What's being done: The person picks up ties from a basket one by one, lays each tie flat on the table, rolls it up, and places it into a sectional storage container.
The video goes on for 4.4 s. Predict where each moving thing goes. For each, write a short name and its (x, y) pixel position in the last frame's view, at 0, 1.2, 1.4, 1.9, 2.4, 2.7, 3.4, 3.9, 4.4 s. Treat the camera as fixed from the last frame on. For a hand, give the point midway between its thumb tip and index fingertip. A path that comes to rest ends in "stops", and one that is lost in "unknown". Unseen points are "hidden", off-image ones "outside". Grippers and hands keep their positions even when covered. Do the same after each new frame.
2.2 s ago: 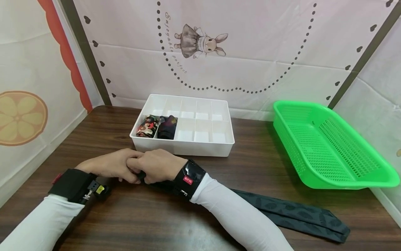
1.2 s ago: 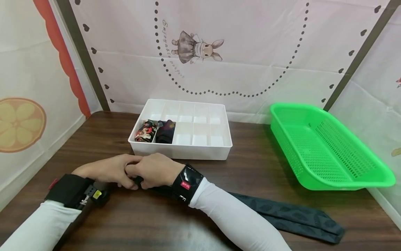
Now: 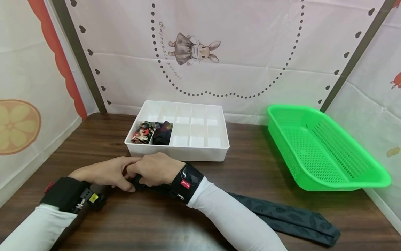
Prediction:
right hand: (130, 180) (135, 177) (134, 176) (134, 176) (135, 174) (135, 175) (134, 176) (141, 177) (137, 177)

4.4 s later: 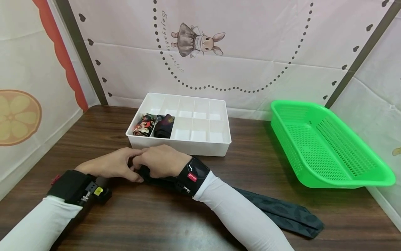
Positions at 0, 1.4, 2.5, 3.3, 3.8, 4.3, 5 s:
dark green patterned tie: (252, 199) (250, 198) (249, 197) (248, 194) stops

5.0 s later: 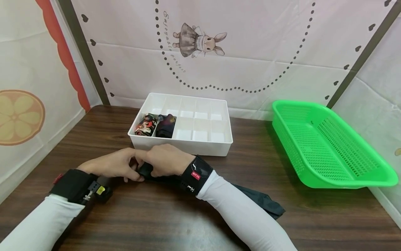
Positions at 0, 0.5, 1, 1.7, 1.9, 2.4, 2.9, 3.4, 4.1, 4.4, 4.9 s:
dark green patterned tie: (247, 193) (247, 194) (249, 194) (171, 184) stops
left hand: (136, 175) (136, 175) (139, 176) (140, 175) (140, 174) (142, 171) (140, 174) (139, 175) (144, 168) (140, 173) (144, 170)

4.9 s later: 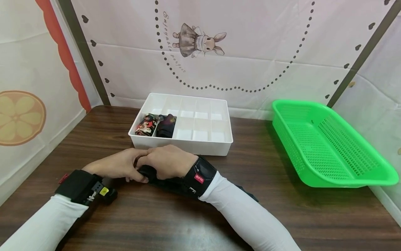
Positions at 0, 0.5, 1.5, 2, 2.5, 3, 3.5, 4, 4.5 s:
right hand: (142, 170) (143, 165) (143, 165) (141, 165) (144, 161) (142, 165) (145, 161) (145, 167) (145, 164)

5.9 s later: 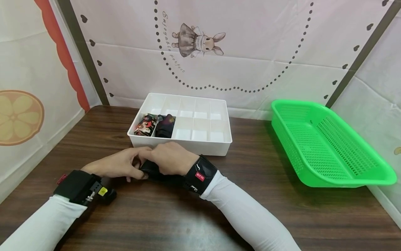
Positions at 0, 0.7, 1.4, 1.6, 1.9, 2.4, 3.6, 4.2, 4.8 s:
dark green patterned tie: (167, 180) (167, 181) (165, 180) (162, 176) (161, 175) (160, 174) (160, 181) (161, 177) (158, 177)

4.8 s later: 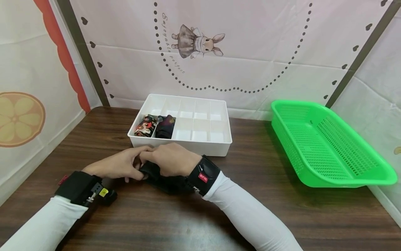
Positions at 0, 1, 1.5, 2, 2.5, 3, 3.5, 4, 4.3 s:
dark green patterned tie: (158, 178) (156, 177) (154, 175) (152, 170) (153, 170) (153, 168) stops
left hand: (144, 166) (145, 164) (146, 166) (144, 166) (145, 167) (146, 164) (147, 162) (149, 159) (152, 160)

